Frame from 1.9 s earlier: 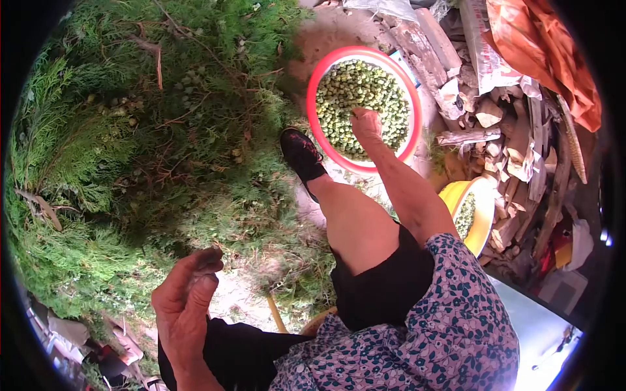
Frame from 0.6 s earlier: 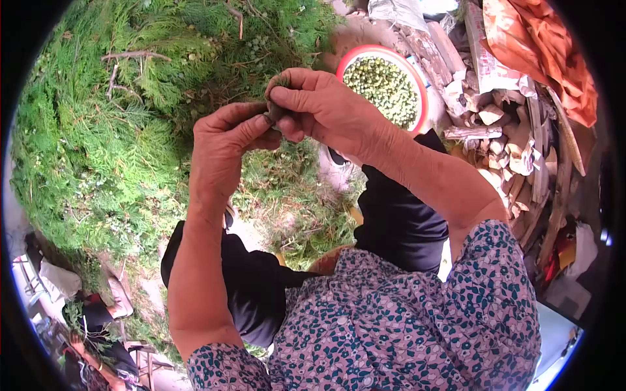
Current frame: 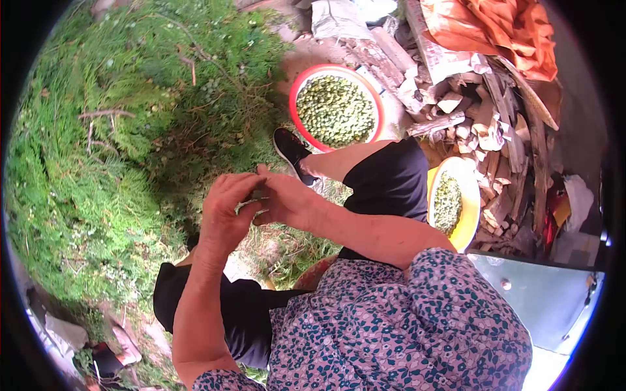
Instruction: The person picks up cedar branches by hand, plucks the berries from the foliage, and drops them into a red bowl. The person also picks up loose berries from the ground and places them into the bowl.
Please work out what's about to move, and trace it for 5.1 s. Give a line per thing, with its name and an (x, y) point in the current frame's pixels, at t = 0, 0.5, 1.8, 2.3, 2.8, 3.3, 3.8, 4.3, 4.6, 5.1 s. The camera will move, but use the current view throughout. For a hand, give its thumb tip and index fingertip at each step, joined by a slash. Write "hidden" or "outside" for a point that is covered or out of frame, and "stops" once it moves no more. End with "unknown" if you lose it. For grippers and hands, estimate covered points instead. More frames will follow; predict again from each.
leafy cedar sprig with berries: hidden hidden hidden hidden (258, 195) (181, 149) (159, 142) (164, 132) (167, 131) (165, 138)
left hand: (254, 204)/(258, 179) (206, 174)/(206, 160) (136, 191)/(140, 180) (133, 192)/(136, 179) (146, 179)/(147, 170) (189, 167)/(169, 156) (162, 155)/(165, 148) (168, 144)/(175, 142) (168, 142)/(178, 143) (163, 145)/(163, 153)
right hand: (261, 168)/(249, 187) (338, 117)/(336, 118) (293, 208)/(294, 204) (275, 216)/(277, 211) (258, 193)/(259, 194) (189, 142)/(190, 144) (173, 145)/(169, 131) (165, 139)/(163, 112) (157, 141)/(168, 117) (165, 114)/(169, 130)

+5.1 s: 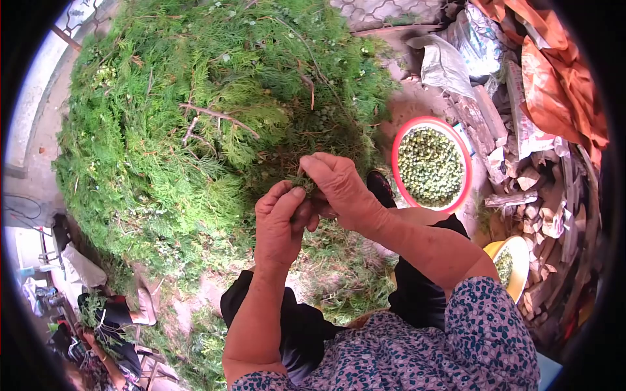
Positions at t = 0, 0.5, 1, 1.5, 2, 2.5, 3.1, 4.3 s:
leafy cedar sprig with berries: (302, 183) (316, 184) (335, 184) (395, 258) hidden hidden hidden hidden
left hand: (298, 189)/(296, 198) (313, 190)/(318, 191) (332, 192)/(334, 192) (386, 268)/(390, 253) (368, 300)/(383, 287) (252, 209)/(254, 197) (229, 219)/(235, 204) (204, 233)/(210, 217)
right hand: (308, 159)/(307, 175) (319, 171)/(315, 174) (348, 161)/(347, 171) (437, 167)/(445, 161) (386, 181)/(383, 177) (349, 263)/(346, 261) (335, 267)/(323, 261) (319, 251)/(321, 246)

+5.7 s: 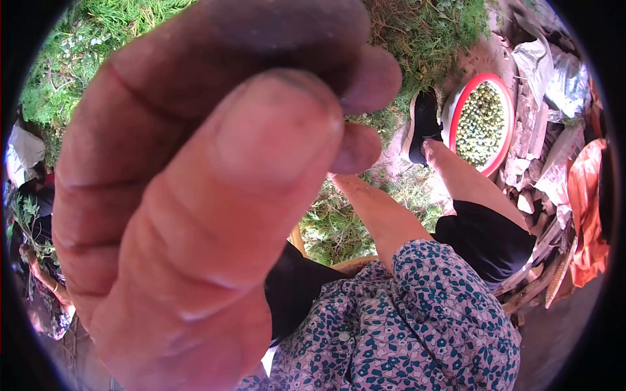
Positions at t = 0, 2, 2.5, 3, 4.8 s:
right hand: (322, 149)/(323, 141) (321, 150)/(321, 144) (316, 155)/(309, 144) (353, 137)/(355, 130) (317, 174)/(311, 170)

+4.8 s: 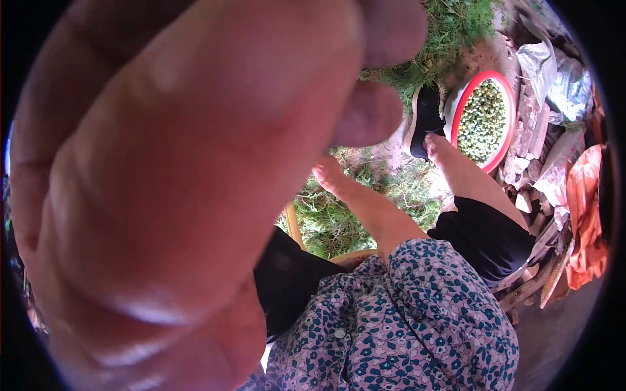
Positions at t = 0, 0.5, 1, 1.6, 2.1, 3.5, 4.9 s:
right hand: (316, 165)/(310, 161) (463, 121)/(470, 119) (298, 184)/(290, 176) (348, 172)/(339, 165) (349, 240)/(349, 237) (292, 150)/(283, 142) (284, 126)/(277, 117)

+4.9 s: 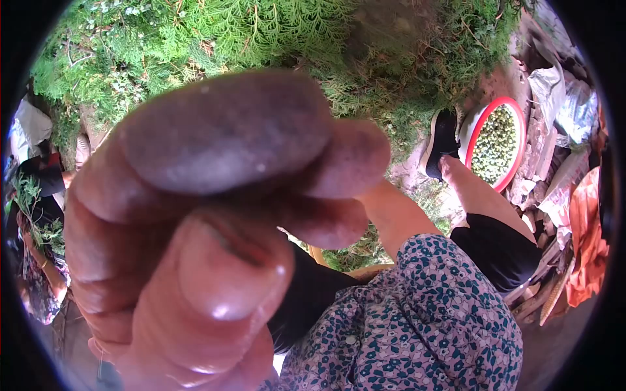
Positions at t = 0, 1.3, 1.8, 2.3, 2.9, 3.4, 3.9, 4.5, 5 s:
handful of green cedar berries: hidden hidden (378, 113) (458, 179) (467, 177) (488, 213) (390, 179) (208, 172) (190, 176)
left hand: (162, 300)/(163, 94) (203, 274)/(216, 79) (244, 101)/(291, 78) (374, 94)/(457, 110) (454, 141)/(463, 124) (505, 176)/(499, 160) (419, 138)/(422, 126) (95, 129)/(158, 64) (98, 123)/(172, 56)
right hand: (309, 140)/(303, 131) (294, 146)/(295, 136) (380, 128)/(372, 104) (468, 196)/(493, 140) (483, 170)/(497, 151) (550, 181)/(540, 163) (509, 138)/(492, 129) (365, 199)/(360, 194) (345, 175)/(339, 169)

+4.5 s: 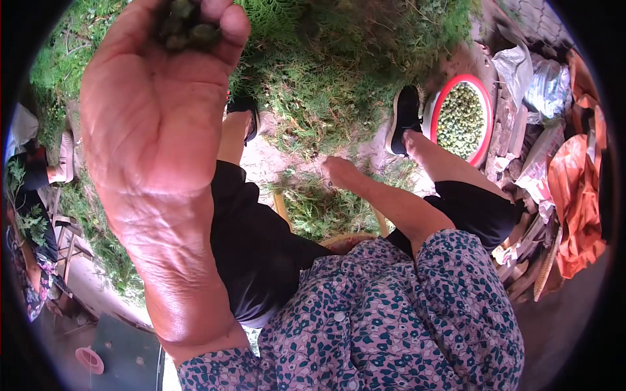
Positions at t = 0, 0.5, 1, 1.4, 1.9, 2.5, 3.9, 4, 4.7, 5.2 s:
handful of green cedar berries: (186, 27) (176, 32) (203, 22) hidden hidden hidden hidden hidden hidden hidden
left hand: outside outside outside (398, 74)/(394, 82) (367, 308)/(356, 287) (154, 364)/(148, 348) (459, 32)/(436, 25) (478, 6)/outside outside outside
right hand: (332, 175)/(327, 171) (312, 154)/(306, 149) (311, 147)/(311, 141) (383, 118)/(366, 96) (386, 169)/(352, 158) (374, 157)/(346, 163) (522, 167)/(515, 160) (513, 160)/(504, 150) (335, 136)/(333, 132) (327, 128)/(331, 123)

